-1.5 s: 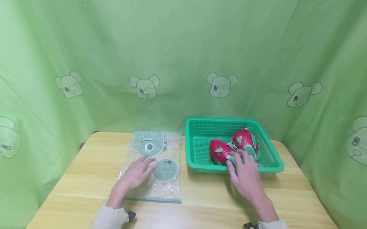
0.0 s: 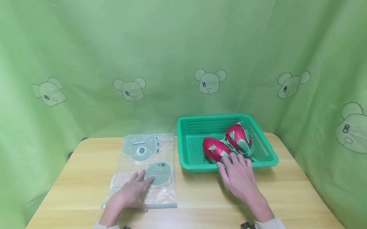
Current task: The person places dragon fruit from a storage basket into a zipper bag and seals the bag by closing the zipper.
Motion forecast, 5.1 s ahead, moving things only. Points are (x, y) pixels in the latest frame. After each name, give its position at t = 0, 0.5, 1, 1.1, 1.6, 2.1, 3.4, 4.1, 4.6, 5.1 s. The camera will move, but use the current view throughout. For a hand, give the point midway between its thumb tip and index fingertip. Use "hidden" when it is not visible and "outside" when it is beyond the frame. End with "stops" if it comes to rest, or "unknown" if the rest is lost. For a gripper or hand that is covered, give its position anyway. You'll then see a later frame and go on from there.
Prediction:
clear zipper bag with green cartoon print: (144, 170) (144, 170) (144, 169) (144, 169) (144, 166) (145, 166) (140, 159) (114, 152) (101, 155) (99, 156)
left hand: (160, 192) (157, 190) (156, 187) (157, 186) (159, 179) (159, 176) (137, 152) (103, 146) (89, 149) (85, 149)

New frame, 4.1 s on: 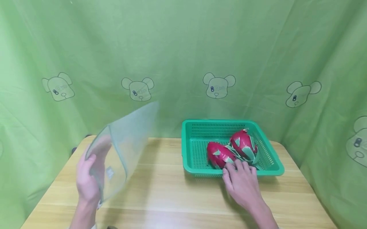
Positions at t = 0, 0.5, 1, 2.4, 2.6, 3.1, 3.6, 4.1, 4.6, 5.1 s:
clear zipper bag with green cartoon print: (119, 151) (106, 153) (104, 153) (125, 155) (127, 157) (135, 158) (144, 161) (146, 163) (150, 165) (155, 162)
left hand: (109, 144) (95, 146) (92, 146) (134, 138) (139, 140) (150, 142) (157, 146) (146, 143) (157, 147) (147, 146)
right hand: (233, 170) (233, 170) (233, 170) (232, 168) (231, 166) (214, 157) (187, 158) (188, 167) (187, 164) (192, 162)

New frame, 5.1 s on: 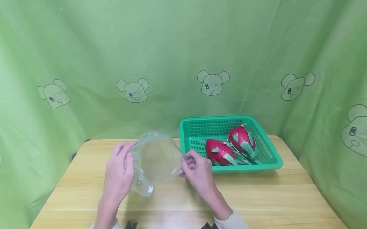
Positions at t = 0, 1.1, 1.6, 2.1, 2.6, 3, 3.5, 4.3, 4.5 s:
clear zipper bag with green cartoon print: (154, 162) (147, 160) (147, 159) (147, 160) (140, 160) stops
left hand: (144, 147) (133, 147) (137, 146) (138, 146) (136, 142) stops
right hand: (190, 160) (183, 157) (182, 152) (180, 155) (187, 151) (208, 139) (219, 133) (226, 148) (226, 148)

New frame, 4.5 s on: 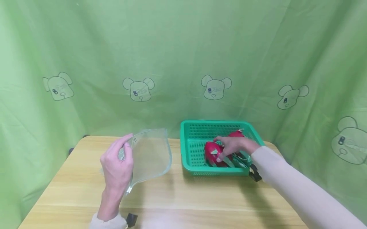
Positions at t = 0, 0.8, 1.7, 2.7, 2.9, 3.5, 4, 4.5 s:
red dragon fruit with green scales: (218, 155) (217, 154) (217, 145) (229, 133) (231, 133) (235, 133) stops
right hand: (224, 151) (219, 154) (220, 143) (239, 123) (242, 123) (247, 127) (251, 127) (247, 127)

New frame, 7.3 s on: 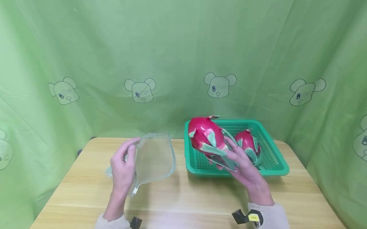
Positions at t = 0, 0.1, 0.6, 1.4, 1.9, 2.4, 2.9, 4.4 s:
red dragon fruit with green scales: (208, 138) (205, 138) (195, 146) (184, 157) (179, 163) (176, 161) (172, 165) (168, 170)
left hand: (146, 141) (147, 142) (148, 142) (155, 144) (156, 144) (157, 145) (158, 145) (158, 152)
right hand: (230, 143) (228, 144) (219, 149) (205, 160) (201, 163) (198, 163) (193, 166) (183, 168)

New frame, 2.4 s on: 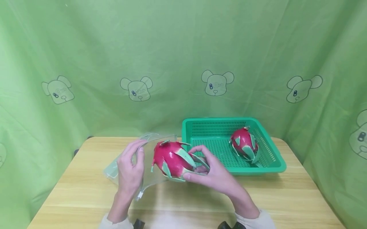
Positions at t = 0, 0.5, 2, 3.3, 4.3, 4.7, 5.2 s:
clear zipper bag with green cartoon print: (144, 163) (145, 164) (142, 164) (139, 166) stops
red dragon fruit with green scales: (174, 160) (169, 164) (166, 169) (158, 170) (153, 171) stops
left hand: (154, 144) (156, 144) (155, 152) (159, 159) (154, 157) stops
right hand: (195, 162) (190, 165) (181, 167) (169, 169) (168, 171) (173, 176) (185, 182)

